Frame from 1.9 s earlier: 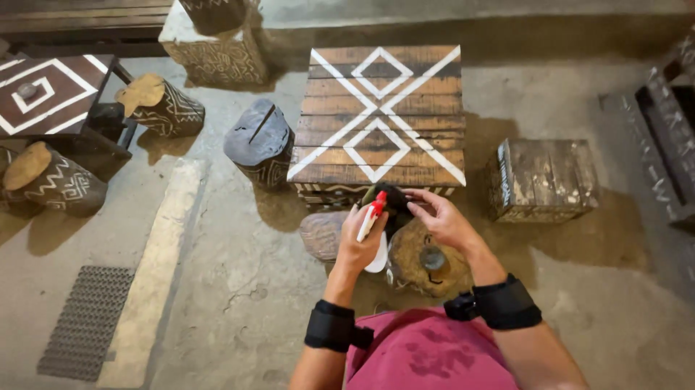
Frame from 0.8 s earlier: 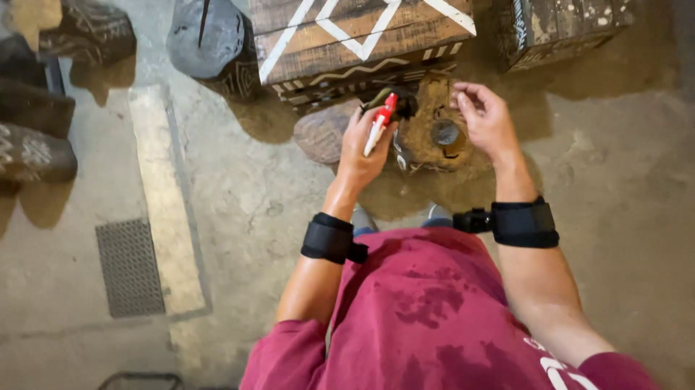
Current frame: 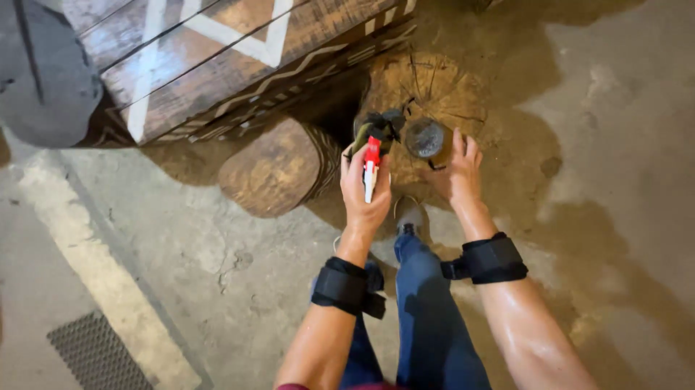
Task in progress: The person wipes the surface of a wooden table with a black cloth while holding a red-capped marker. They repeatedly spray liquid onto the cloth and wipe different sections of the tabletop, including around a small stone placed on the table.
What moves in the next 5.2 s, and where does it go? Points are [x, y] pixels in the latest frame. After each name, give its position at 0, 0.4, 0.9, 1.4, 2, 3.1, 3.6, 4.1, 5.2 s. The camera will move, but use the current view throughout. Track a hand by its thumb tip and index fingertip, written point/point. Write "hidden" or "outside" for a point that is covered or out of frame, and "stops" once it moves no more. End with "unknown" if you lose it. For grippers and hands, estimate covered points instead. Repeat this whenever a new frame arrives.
white spray bottle with red nozzle: [371, 173] [402, 115] [424, 99] [407, 104] stops
black and olive-green cloth: [380, 127] [415, 76] [432, 65] [372, 122] [378, 133] stops
small round grey ashtray: [427, 139] [423, 134] [420, 137] [417, 139] [427, 159] [145, 372] [40, 369] outside outside
left hand: [387, 157]/[375, 142] [417, 106]/[405, 88] [443, 110]/[425, 70] [385, 148]/[376, 137] [396, 169]/[387, 157] [113, 389]/[102, 344] [26, 379]/[6, 341] outside outside
right hand: [419, 170]/[458, 126] [409, 160]/[438, 112] [406, 124]/[423, 93] [401, 162]/[431, 114] [414, 176]/[443, 134] outside/[123, 382] outside outside outside

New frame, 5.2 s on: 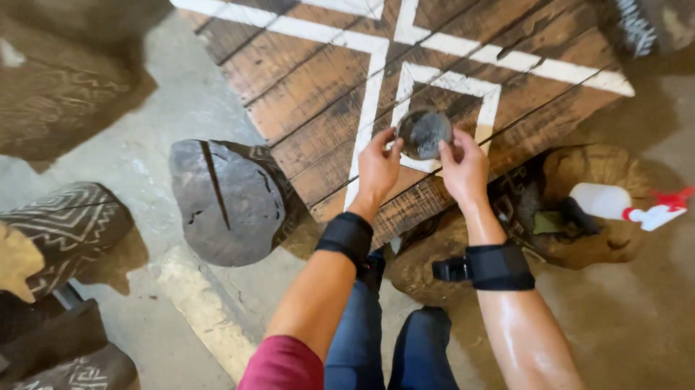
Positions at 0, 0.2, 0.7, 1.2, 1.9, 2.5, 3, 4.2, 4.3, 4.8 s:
black and olive-green cloth: [565, 220] [565, 220] [565, 220] [565, 220] [565, 220] [565, 220] [565, 220] [565, 220] [565, 220] [549, 215]
small round grey ashtray: [424, 133] [426, 115] [427, 92] [423, 99] stops
left hand: [402, 141]/[394, 130] [405, 120]/[399, 113] [407, 98]/[401, 90] [403, 184]/[396, 168] outside outside outside [615, 267]/[593, 244] [599, 254]/[577, 232] [558, 225]/[542, 214]
right hand: [441, 144]/[452, 132] [441, 123]/[451, 111] [442, 104]/[453, 91] [439, 163]/[453, 145] outside/[595, 374] outside outside [659, 265]/[661, 247] [635, 255]/[638, 238] [571, 227]/[572, 215]

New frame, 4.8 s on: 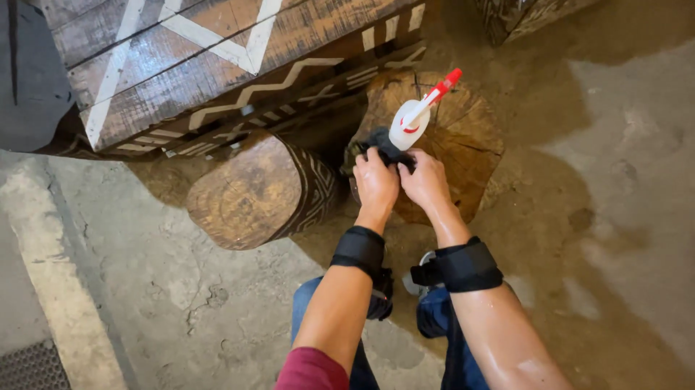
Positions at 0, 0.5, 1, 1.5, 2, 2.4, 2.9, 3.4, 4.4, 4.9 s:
white spray bottle with red nozzle: [413, 120] [413, 120] [399, 180] outside outside hidden hidden hidden hidden hidden
black and olive-green cloth: [380, 148] [455, 147] [455, 176] [456, 234] hidden hidden hidden hidden hidden hidden
left hand: [393, 167]/[376, 149] [434, 136]/[385, 103] [412, 175]/[400, 159] unknown
right hand: [399, 165]/[406, 153] [454, 137]/[469, 133] [455, 181]/[468, 150] [489, 270]/[488, 174] unknown

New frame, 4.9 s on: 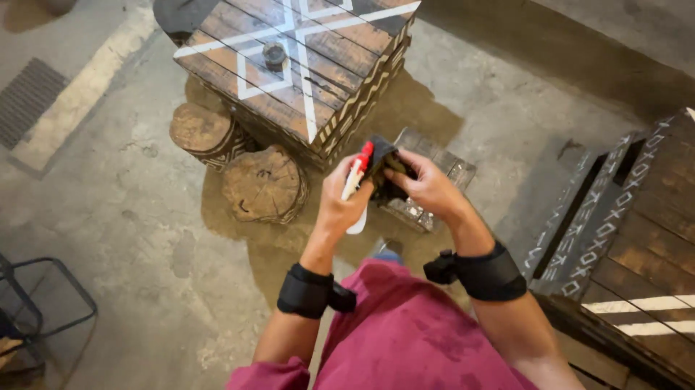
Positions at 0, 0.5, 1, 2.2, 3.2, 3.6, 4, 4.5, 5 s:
white spray bottle with red nozzle: [356, 186] [386, 142] [480, 130] [524, 25] outside outside outside [400, 14] [405, 17]
black and olive-green cloth: [387, 170] [429, 129] [537, 102] outside outside outside outside outside [433, 1]
left hand: [366, 181]/[363, 157] [398, 132]/[397, 115] [485, 114]/[479, 99] [529, 7]/[513, 2] outside outside outside [401, 5]/[396, 10] [405, 10]/[402, 15]
right hand: [387, 174]/[378, 159] [441, 132]/[425, 108] [545, 89]/[531, 89] outside outside outside outside outside outside

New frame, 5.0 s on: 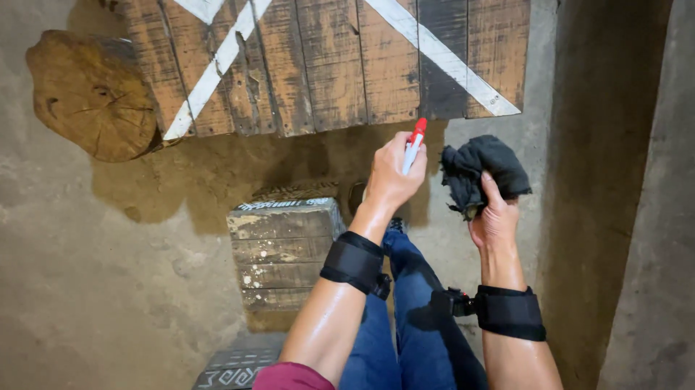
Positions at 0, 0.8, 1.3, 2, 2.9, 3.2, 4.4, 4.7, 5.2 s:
white spray bottle with red nozzle: [410, 155] [378, 145] [318, 114] [312, 136] [254, 168] [266, 172] [375, 171] [423, 154] [475, 114]
black and olive-green cloth: [483, 174] [479, 89] [369, 91] [370, 91] [300, 69] [325, 92] [484, 112] [531, 124] [554, 87]
left hand: [423, 146]/[415, 143] [392, 132]/[383, 138] [331, 94]/[328, 90] [317, 117]/[316, 109] [258, 147]/[253, 140] [273, 153]/[269, 145] [392, 163]/[381, 153] [438, 146]/[431, 137] [494, 110]/[480, 108]
right hand: [482, 173]/[484, 153] [472, 93]/[476, 87] [353, 122]/[349, 80] [369, 124]/[353, 87] [298, 98]/[275, 57] [328, 123]/[305, 90] [509, 106]/[491, 88] [537, 119]/[530, 102] [546, 93]/[570, 77]

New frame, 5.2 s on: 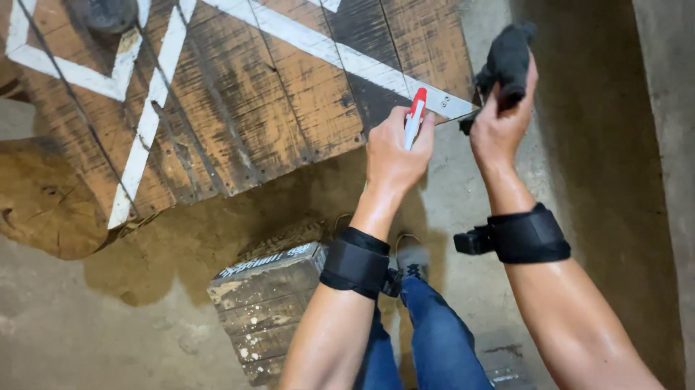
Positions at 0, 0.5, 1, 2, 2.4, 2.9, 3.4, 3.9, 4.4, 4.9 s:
white spray bottle with red nozzle: [413, 125] [376, 150] [257, 159] [291, 155] [313, 173] [291, 188] [213, 210] [222, 161] [200, 71] [162, 39]
black and olive-green cloth: [504, 69] [371, 105] [343, 47] [406, 53] [377, 117] [409, 98] [270, 143] [348, 102] [346, 38] outside
left hand: [432, 115]/[418, 116] [398, 138]/[390, 129] [271, 137]/[269, 135] [307, 134]/[302, 133] [328, 153]/[323, 151] [303, 166]/[302, 164] [219, 187]/[219, 185] [231, 136]/[228, 138] [202, 44]/[206, 47] [163, 13]/[168, 26]
right hand: [497, 79]/[518, 53] [359, 135]/[339, 104] [338, 81]/[323, 25] [410, 88]/[390, 39] [374, 154]/[360, 106] [403, 130]/[406, 76] [280, 135]/[267, 120] [347, 95]/[372, 47] [352, 33]/outside outside

